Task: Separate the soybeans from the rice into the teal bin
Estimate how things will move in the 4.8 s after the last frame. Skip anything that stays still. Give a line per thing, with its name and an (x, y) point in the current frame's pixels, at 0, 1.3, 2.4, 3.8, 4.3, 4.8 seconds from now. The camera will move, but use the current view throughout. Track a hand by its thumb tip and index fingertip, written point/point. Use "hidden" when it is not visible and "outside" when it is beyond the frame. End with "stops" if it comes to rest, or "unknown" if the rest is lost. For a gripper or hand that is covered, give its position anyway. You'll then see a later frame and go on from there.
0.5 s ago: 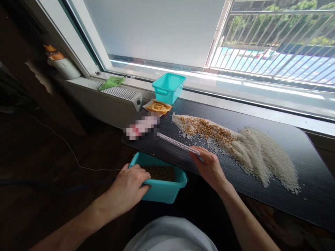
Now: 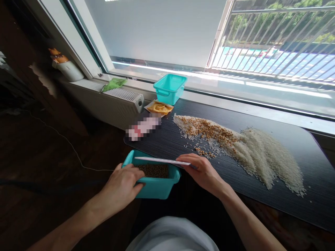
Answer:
teal plastic bin with soybeans: (153, 177) (186, 199) (187, 198) (160, 182) (185, 200) (187, 202)
white slotted plastic scraper: (163, 160) (230, 164) (233, 170) (184, 156) (227, 189) (226, 153)
left hand: (140, 181)/(141, 186) (168, 198)/(169, 207) (172, 198)/(170, 206) (147, 185)/(147, 192) (169, 202)/(169, 209) (170, 202)/(170, 210)
right hand: (182, 162)/(174, 163) (239, 179)/(232, 172) (242, 187)/(234, 180) (199, 164)/(192, 165) (240, 201)/(231, 197) (236, 166)/(228, 163)

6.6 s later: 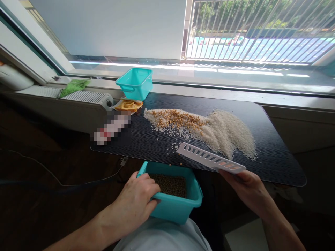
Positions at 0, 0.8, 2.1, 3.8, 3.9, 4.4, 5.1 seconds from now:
teal plastic bin with soybeans: (171, 192) (167, 191) (165, 189) (164, 189) (166, 190) (163, 188) (161, 186)
white slotted plastic scraper: (210, 158) (189, 153) (198, 120) (225, 149) (220, 152) (201, 135) (193, 134)
left hand: (154, 196)/(154, 203) (149, 195)/(150, 202) (147, 193)/(149, 200) (148, 193)/(148, 200) (150, 193)/(150, 201) (147, 192)/(147, 199) (144, 190)/(146, 197)
right hand: (219, 170)/(214, 166) (203, 158)/(195, 154) (206, 132)/(202, 134) (232, 163)/(227, 159) (227, 165)/(224, 161) (209, 148)/(204, 146) (202, 145)/(196, 143)

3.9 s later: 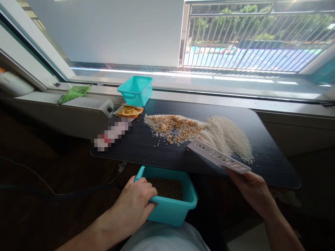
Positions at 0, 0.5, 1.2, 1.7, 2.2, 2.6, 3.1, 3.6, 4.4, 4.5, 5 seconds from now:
teal plastic bin with soybeans: (167, 195) (164, 194) (162, 191) (161, 190) (164, 191) (151, 189) (152, 190) (157, 192) (160, 194) (160, 193) (155, 189)
white slotted plastic scraper: (218, 157) (200, 140) (192, 139) (197, 152) (202, 178) (173, 159) (200, 150) (202, 153) (192, 170) (188, 171) (179, 154)
left hand: (151, 199)/(151, 207) (148, 198)/(148, 205) (145, 196)/(146, 203) (147, 194)/(147, 200) (149, 194)/(149, 201) (136, 195)/(138, 201) (136, 196)/(138, 204) (142, 197)/(142, 206) (143, 200)/(143, 208) (142, 200)/(144, 207) (144, 198)/(143, 205)
right hand: (226, 169)/(222, 165) (208, 153)/(203, 151) (201, 150)/(196, 148) (206, 160)/(201, 158) (212, 192)/(206, 186) (184, 168)/(178, 167) (207, 163)/(203, 159) (210, 166)/(205, 162) (203, 177)/(198, 177) (198, 178)/(192, 178) (187, 163)/(183, 161)

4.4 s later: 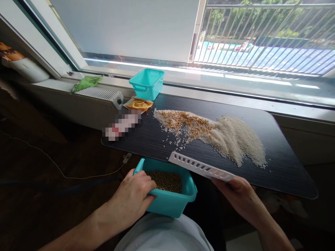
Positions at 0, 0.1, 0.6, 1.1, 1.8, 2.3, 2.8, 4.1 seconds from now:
teal plastic bin with soybeans: (166, 188) (167, 187) (163, 183) (160, 175) (165, 175) (162, 184) (166, 188) (171, 188)
white slotted plastic scraper: (201, 168) (197, 169) (188, 151) (185, 141) (181, 141) (199, 118) (204, 121) (212, 150)
left hand: (150, 192)/(150, 199) (150, 192)/(151, 199) (151, 190)/(150, 196) (150, 181)/(149, 184) (154, 191)/(149, 191) (144, 195)/(142, 199) (144, 196)/(145, 201) (152, 195)/(149, 199)
right hand: (213, 176)/(206, 176) (208, 176)/(201, 176) (196, 161)/(191, 158) (192, 151)/(190, 149) (190, 151)/(185, 147) (207, 126)/(204, 130) (215, 128)/(210, 130) (221, 159)/(213, 155)

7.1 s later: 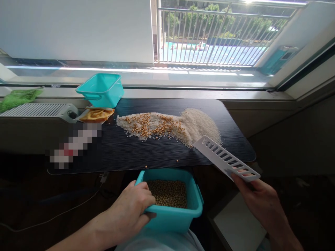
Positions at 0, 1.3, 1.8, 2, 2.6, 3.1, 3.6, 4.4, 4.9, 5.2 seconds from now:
teal plastic bin with soybeans: (170, 199) (138, 201) (146, 198) (147, 198) (148, 197) (150, 197) (150, 197) (149, 196) (149, 196) (144, 195)
white slotted plastic scraper: (226, 160) (158, 172) (191, 137) (190, 139) (186, 134) (185, 137) (185, 139) (184, 148) (181, 158) (175, 149)
left hand: (151, 213)/(147, 218) (116, 218)/(115, 227) (123, 214)/(123, 223) (122, 216)/(122, 223) (126, 213)/(123, 221) (128, 212)/(125, 219) (129, 210)/(125, 219) (129, 212)/(124, 220) (128, 210)/(124, 216) (125, 210)/(120, 217)
right hand: (231, 173)/(229, 171) (174, 169)/(166, 170) (200, 147)/(196, 144) (199, 148)/(194, 146) (195, 143)/(190, 143) (194, 145)/(190, 146) (195, 146)/(190, 145) (192, 154)/(187, 153) (191, 163)/(187, 163) (186, 157)/(181, 157)

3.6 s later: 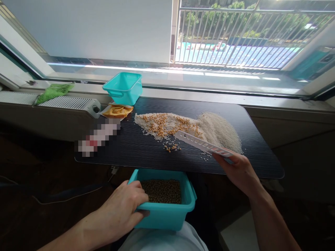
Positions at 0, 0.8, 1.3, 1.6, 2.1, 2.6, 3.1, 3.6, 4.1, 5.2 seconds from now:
teal plastic bin with soybeans: (163, 199) (162, 198) (162, 197) (158, 196) (151, 193) (144, 191) (140, 190) (125, 188) (134, 194) (160, 198)
white slotted plastic scraper: (203, 144) (201, 154) (198, 164) (192, 154) (180, 165) (178, 161) (178, 155) (134, 156) (170, 157) (205, 144)
left hand: (143, 208)/(139, 217) (142, 210)/(138, 217) (142, 208)/(138, 214) (139, 207)/(134, 213) (134, 206)/(129, 212) (126, 204)/(122, 211) (122, 202)/(119, 210) (107, 200)/(104, 208) (114, 209)/(111, 217) (139, 210)/(135, 216)
right hand: (214, 154)/(208, 152) (211, 162)/(205, 160) (210, 172)/(204, 170) (204, 164)/(197, 163) (190, 175)/(183, 174) (187, 170)/(181, 168) (187, 165)/(181, 162) (147, 161)/(139, 162) (180, 167)/(174, 165) (213, 154)/(209, 152)

